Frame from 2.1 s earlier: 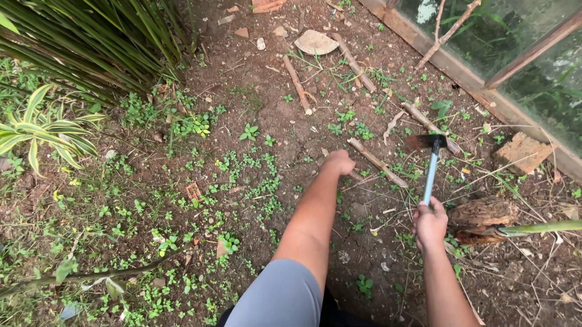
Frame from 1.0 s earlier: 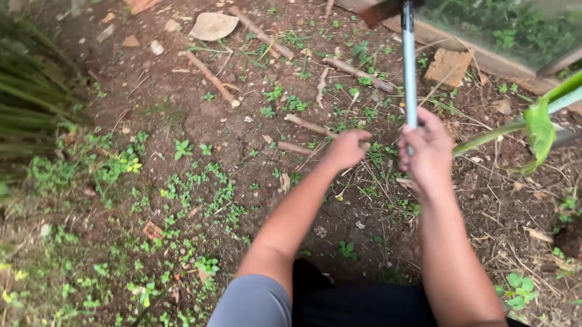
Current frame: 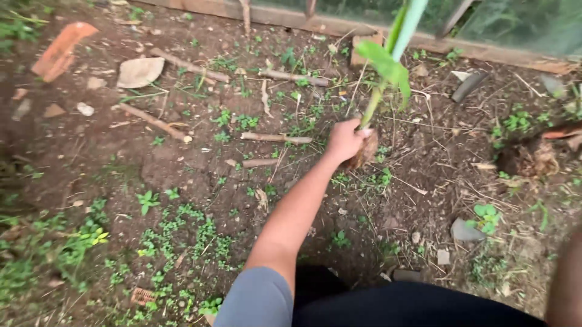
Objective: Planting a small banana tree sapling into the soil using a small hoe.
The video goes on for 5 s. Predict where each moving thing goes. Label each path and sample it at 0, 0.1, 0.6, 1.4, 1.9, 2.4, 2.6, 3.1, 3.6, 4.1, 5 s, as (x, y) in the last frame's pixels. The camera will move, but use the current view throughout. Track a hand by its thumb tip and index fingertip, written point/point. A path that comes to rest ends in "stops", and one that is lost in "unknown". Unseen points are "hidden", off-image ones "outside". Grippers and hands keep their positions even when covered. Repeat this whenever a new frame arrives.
small hoe with light blue handle: (549, 64) (556, 61) (412, 114) (473, 92) (398, 146) (383, 133) (377, 129) (482, 89) (375, 145) (430, 109) (469, 73)
banana sapling with green stem and root ball: (375, 100) (362, 98) (316, 86) (310, 100) (308, 112) (323, 118) (314, 115) (313, 114) (307, 124) (314, 114) (311, 112)
left hand: (364, 132)/(363, 130) (358, 131)/(357, 130) (329, 104)/(322, 105) (321, 123)/(315, 122) (320, 138)/(315, 134) (323, 141)/(319, 132) (318, 141)/(313, 134) (318, 136)/(312, 135) (314, 142)/(309, 136) (318, 137)/(315, 133) (318, 135)/(311, 133)

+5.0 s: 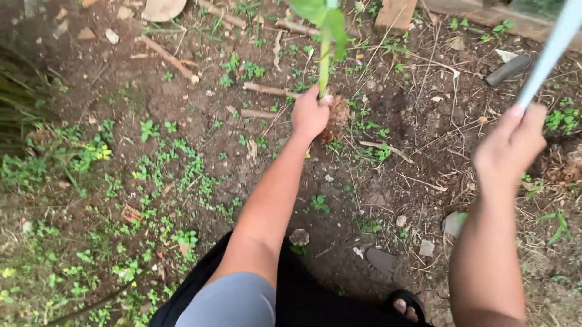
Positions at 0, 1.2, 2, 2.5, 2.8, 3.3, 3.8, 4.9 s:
small hoe with light blue handle: (551, 53) (412, 115) (403, 110) (405, 121) (410, 143) (528, 72) (423, 127) (429, 107)
banana sapling with green stem and root ball: (325, 69) (320, 64) (321, 65) (311, 72) (325, 74) (339, 72) (331, 70) (323, 69)
right hand: (498, 116)/(493, 124) (418, 153)/(426, 155) (405, 150)/(415, 150) (409, 154)/(416, 159) (421, 168)/(428, 179) (463, 117)/(469, 118) (442, 163)/(443, 167) (432, 152)/(433, 156)

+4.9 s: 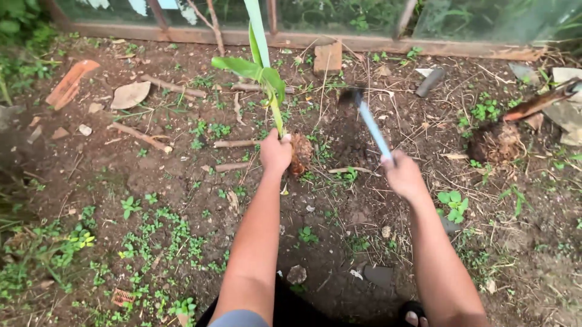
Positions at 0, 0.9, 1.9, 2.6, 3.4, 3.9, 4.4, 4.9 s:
small hoe with light blue handle: (371, 124) (372, 145) (361, 145) (374, 129) (371, 116) (373, 104) (385, 104) (370, 141)
banana sapling with green stem and root ball: (276, 113) (271, 115) (286, 120) (282, 120) (281, 117) (278, 111) (280, 111) (277, 116)
right hand: (385, 159)/(388, 163) (377, 172)/(377, 184) (370, 169)/(373, 181) (393, 155)/(395, 147) (385, 147)/(383, 155) (386, 144)/(390, 142) (388, 147)/(387, 146) (393, 159)/(397, 159)

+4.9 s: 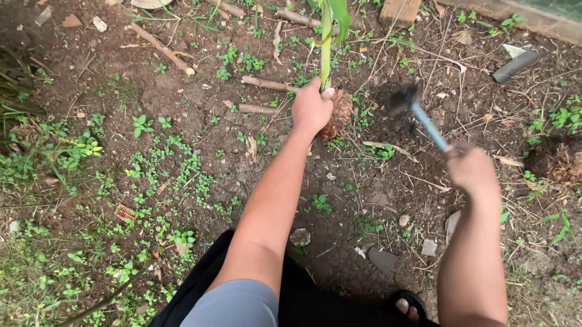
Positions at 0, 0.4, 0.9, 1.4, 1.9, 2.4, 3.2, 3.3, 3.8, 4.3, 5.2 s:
small hoe with light blue handle: (425, 120) (408, 104) (515, 65) (473, 77) (417, 98) (496, 65) (401, 108) (399, 104) (496, 76) (416, 101) (452, 67)
right hand: (447, 148)/(449, 149) (420, 136)/(421, 135) (466, 108)/(466, 107) (452, 126)/(449, 129) (422, 131)/(427, 138) (461, 118)/(462, 116) (411, 134)/(422, 132) (408, 137)/(420, 135) (487, 128)/(483, 133) (434, 129)/(439, 131) (435, 108)/(433, 111)

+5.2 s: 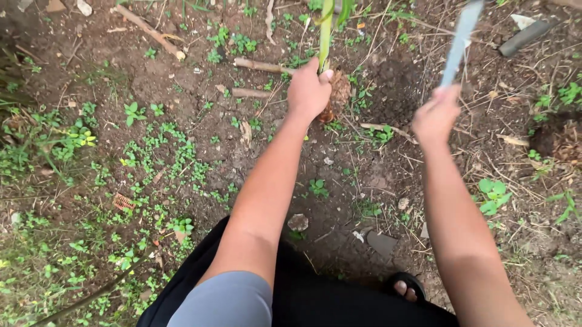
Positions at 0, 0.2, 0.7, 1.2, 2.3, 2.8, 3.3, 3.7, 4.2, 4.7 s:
small hoe with light blue handle: (460, 45) (406, 70) (394, 62) (447, 71) (411, 87) (447, 46) (435, 100) (427, 72) (486, 32) (414, 85)
right hand: (440, 91)/(437, 95) (414, 107)/(421, 108) (406, 91)/(410, 93) (449, 113)/(440, 124) (413, 119)/(417, 123) (430, 97)/(435, 95) (450, 140)/(457, 135) (432, 108)/(450, 97) (474, 93)/(477, 89) (421, 116)/(428, 120)

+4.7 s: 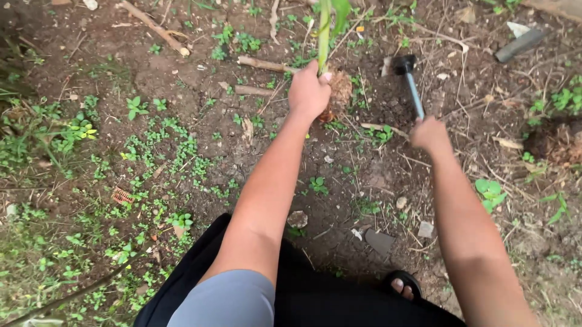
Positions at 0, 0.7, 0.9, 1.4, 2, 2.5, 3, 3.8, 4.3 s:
small hoe with light blue handle: (414, 90) (461, 58) (409, 91) (477, 81) (408, 88) (408, 93) (407, 99) (549, 73) (403, 85)
banana sapling with green stem and root ball: (324, 45) (331, 50) (326, 52) (327, 49) (316, 50) (328, 50) (323, 50) (339, 43) (328, 44)
right hand: (420, 121)/(426, 125) (448, 110)/(453, 105) (408, 125)/(418, 127) (481, 131)/(473, 137) (414, 126)/(421, 130) (556, 107)/(530, 127) (413, 131)/(415, 140) (509, 104)/(500, 113) (414, 113)/(423, 119)

